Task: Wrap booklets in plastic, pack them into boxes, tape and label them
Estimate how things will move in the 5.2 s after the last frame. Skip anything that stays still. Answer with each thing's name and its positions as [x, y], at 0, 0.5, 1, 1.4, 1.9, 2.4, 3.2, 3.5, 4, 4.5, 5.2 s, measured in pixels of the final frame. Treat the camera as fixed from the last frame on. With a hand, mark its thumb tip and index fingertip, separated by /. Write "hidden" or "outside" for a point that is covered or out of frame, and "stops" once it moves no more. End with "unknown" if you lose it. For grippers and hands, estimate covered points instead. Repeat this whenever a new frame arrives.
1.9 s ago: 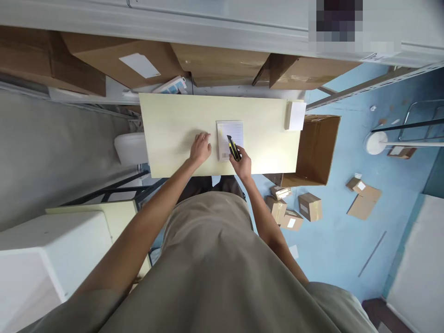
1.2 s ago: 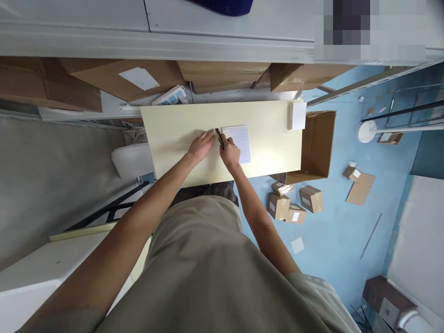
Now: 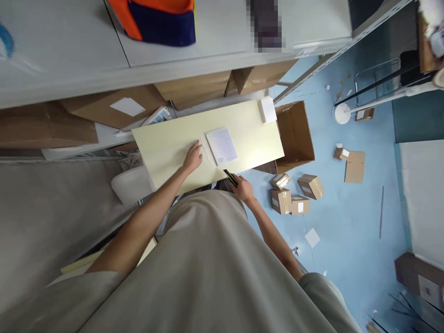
yellow and black utility knife: [231, 178] [247, 59] [216, 8] [223, 21] stops
plastic-wrapped booklet: [221, 146] [221, 146] [221, 146] [221, 146] [221, 147] [231, 134] [180, 150] [149, 158] [131, 152] [154, 143] [154, 146]
left hand: [201, 155]/[203, 146] [227, 103]/[230, 103] [209, 118]/[217, 113] [214, 157]/[213, 153] [224, 155]/[220, 152] [214, 147]/[209, 150] [166, 159]/[167, 159] [146, 160]/[145, 162] [130, 160]/[126, 156] [150, 157]/[145, 152] [163, 223]/[163, 218]
right hand: [233, 185]/[231, 174] [247, 77]/[251, 61] [225, 19]/[222, 11] [231, 143]/[231, 137] [223, 145]/[224, 147] [244, 136]/[239, 137] [180, 151]/[186, 146] [153, 150]/[158, 147] [134, 149]/[143, 150] unknown

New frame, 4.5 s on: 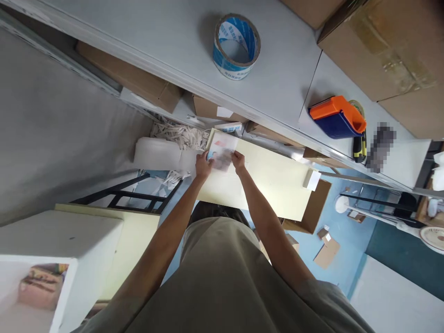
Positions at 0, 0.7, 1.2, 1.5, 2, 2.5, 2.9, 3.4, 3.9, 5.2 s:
cardboard box with white labels: hidden hidden hidden hidden hidden outside outside hidden outside [279, 230]
left hand: [213, 160]/[210, 152] [201, 232]/[199, 225] [161, 308]/[163, 299] outside outside outside outside outside outside [266, 213]/[268, 213]

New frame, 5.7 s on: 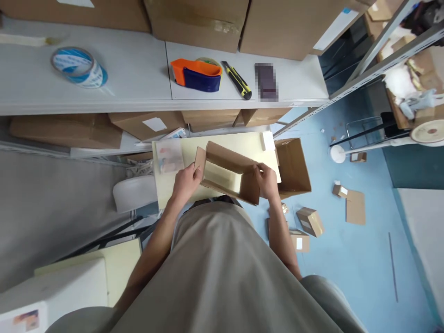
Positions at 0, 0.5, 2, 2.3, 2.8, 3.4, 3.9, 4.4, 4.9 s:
cardboard box with white labels: [229, 173] [221, 166] [230, 171] [228, 167] [228, 172] [227, 167] [232, 166] stops
orange and blue tape dispenser: [198, 75] [198, 75] [198, 75] [198, 75] [198, 75] [198, 75] [194, 72] [222, 142] [225, 157]
left hand: [199, 170]/[199, 173] [195, 167]/[195, 168] [226, 179]/[219, 170] [223, 174]/[213, 162] [215, 170]/[215, 167] [210, 157]/[214, 156] [206, 110]/[213, 108] [217, 161]/[214, 161] [222, 167]/[221, 167]
right hand: [254, 166]/[253, 170] [243, 155]/[248, 148] [252, 161]/[252, 149] [251, 161]/[250, 153] [250, 164]/[249, 164] [245, 147]/[241, 143] [202, 86]/[202, 72] [221, 152]/[220, 148] [227, 166]/[226, 164]

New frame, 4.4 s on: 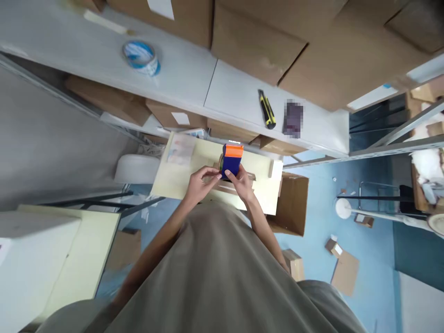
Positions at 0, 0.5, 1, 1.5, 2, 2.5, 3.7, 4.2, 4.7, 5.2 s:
orange and blue tape dispenser: [232, 160] [230, 175] [224, 186] [241, 190] [230, 178] [217, 173] [224, 178] [282, 194] [283, 193] [259, 190]
left hand: [220, 176]/[217, 174] [223, 183]/[222, 181] [218, 173]/[217, 175] [203, 170]/[202, 174] [201, 169]/[200, 173] [207, 174]/[208, 178] [214, 183]/[219, 167] [215, 184]/[219, 171] [218, 184]/[218, 173] [220, 185]/[220, 174]
right hand: [227, 169]/[227, 164] [227, 184]/[228, 180] [222, 196]/[227, 192] [236, 193]/[246, 199] [223, 177]/[240, 186] [207, 173]/[225, 181] [215, 177]/[228, 178] [274, 182]/[293, 191] [279, 195]/[288, 196] [262, 193]/[265, 191]

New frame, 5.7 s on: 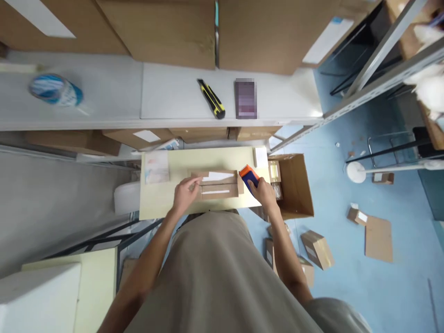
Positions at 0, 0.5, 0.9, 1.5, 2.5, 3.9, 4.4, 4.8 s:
cardboard box with white labels: [216, 185] [208, 187] [208, 187] [212, 183] [214, 183] [207, 174] [210, 174] [209, 168]
orange and blue tape dispenser: [250, 179] [187, 96] [167, 94] stops
left hand: [198, 182]/[203, 176] [176, 124]/[183, 106] [175, 141]/[178, 129] [187, 181]/[186, 184] [192, 186]/[199, 186] [186, 184]/[184, 179] [188, 191]/[191, 183] [183, 169]/[184, 164]
right hand: [250, 182]/[256, 183] [189, 118]/[192, 107] [182, 110]/[179, 92] [234, 180]/[241, 172] [233, 180]/[232, 174] [233, 179]/[233, 175] [235, 184]/[233, 181] [235, 168]/[235, 166]

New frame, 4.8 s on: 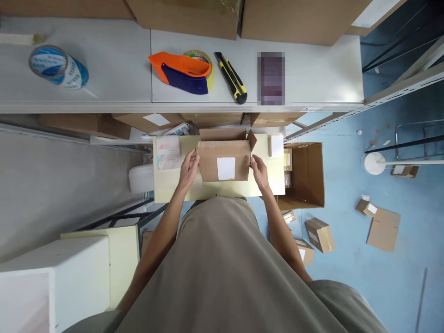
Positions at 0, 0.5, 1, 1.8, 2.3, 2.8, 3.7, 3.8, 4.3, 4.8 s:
plastic-wrapped booklet: [169, 153] [169, 153] [167, 152] [163, 146] [182, 158] [221, 169] [221, 168] [221, 167] [223, 164] [223, 164]
left hand: [198, 158]/[197, 152] [208, 177]/[207, 166] [186, 164]/[176, 157] [163, 162]/[165, 157] [162, 180]/[166, 172] [208, 179]/[219, 172] [210, 171]/[217, 170] [210, 170]/[216, 169] [212, 169]/[218, 161] [217, 177]/[209, 143]
right hand: [252, 160]/[250, 157] [256, 163]/[252, 172] [255, 164]/[262, 160] [232, 174]/[235, 170] [203, 168]/[217, 145] [234, 174]/[222, 167] [230, 168]/[224, 166] [228, 168]/[224, 165] [232, 165]/[231, 158] [242, 166]/[249, 148]

